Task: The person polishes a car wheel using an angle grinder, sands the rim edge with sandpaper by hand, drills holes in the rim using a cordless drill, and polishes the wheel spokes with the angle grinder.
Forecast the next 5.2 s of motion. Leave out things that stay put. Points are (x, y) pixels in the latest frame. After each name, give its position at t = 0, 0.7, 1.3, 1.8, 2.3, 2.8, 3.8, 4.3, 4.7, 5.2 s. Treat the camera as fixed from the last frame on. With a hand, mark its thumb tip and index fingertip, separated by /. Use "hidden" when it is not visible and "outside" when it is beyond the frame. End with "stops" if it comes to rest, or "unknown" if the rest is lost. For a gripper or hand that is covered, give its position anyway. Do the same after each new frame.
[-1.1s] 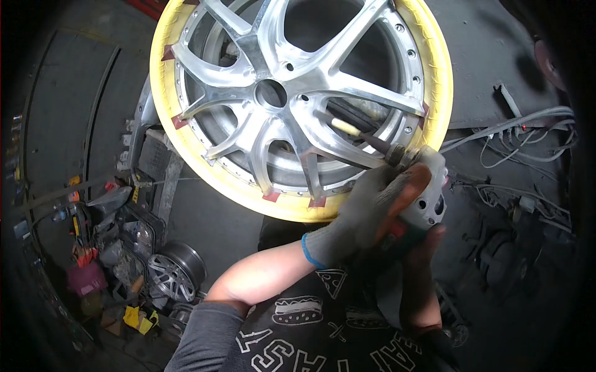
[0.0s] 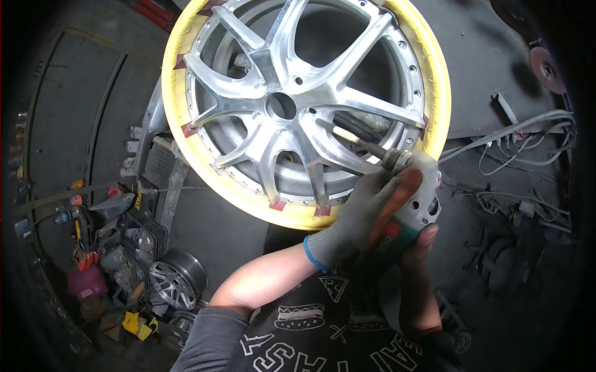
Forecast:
green and silver angle grinder with polishing bit: (407, 210) (410, 205) (406, 205) (400, 211) (401, 225) (395, 222) (403, 234) (411, 216) (407, 216) (412, 206)
left hand: (406, 209)/(423, 166) (408, 205)/(428, 156) (409, 188)/(417, 157) (402, 199)/(413, 159) (401, 197)/(401, 195) (399, 191)/(402, 192) (407, 211)/(412, 204) (407, 217)/(397, 181) (401, 212)/(390, 185) (403, 208)/(393, 174)

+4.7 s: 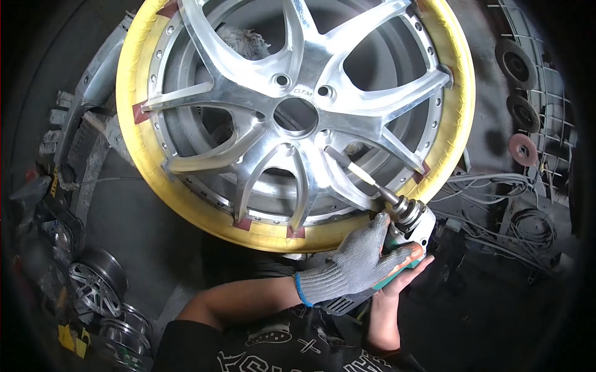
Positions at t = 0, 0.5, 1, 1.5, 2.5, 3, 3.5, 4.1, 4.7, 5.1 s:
green and silver angle grinder with polishing bit: (402, 249) (409, 242) (410, 237) (426, 243) (419, 232) (416, 236) (414, 237) (421, 232) (429, 238) (415, 231)
left hand: (412, 252)/(390, 222) (412, 248)/(395, 212) (412, 240)/(398, 209) (423, 249)/(411, 212) (420, 235)/(405, 210) (413, 240)/(403, 211) (413, 240)/(402, 215) (418, 238)/(405, 210) (423, 244)/(410, 210) (408, 238)/(393, 202)
right hand: (433, 259)/(409, 226) (438, 258)/(410, 223) (438, 251)/(415, 217) (452, 258)/(428, 222) (446, 248)/(417, 212) (444, 250)/(416, 216) (442, 248)/(413, 215) (445, 246)/(419, 213) (452, 251)/(427, 216) (442, 244)/(415, 211)

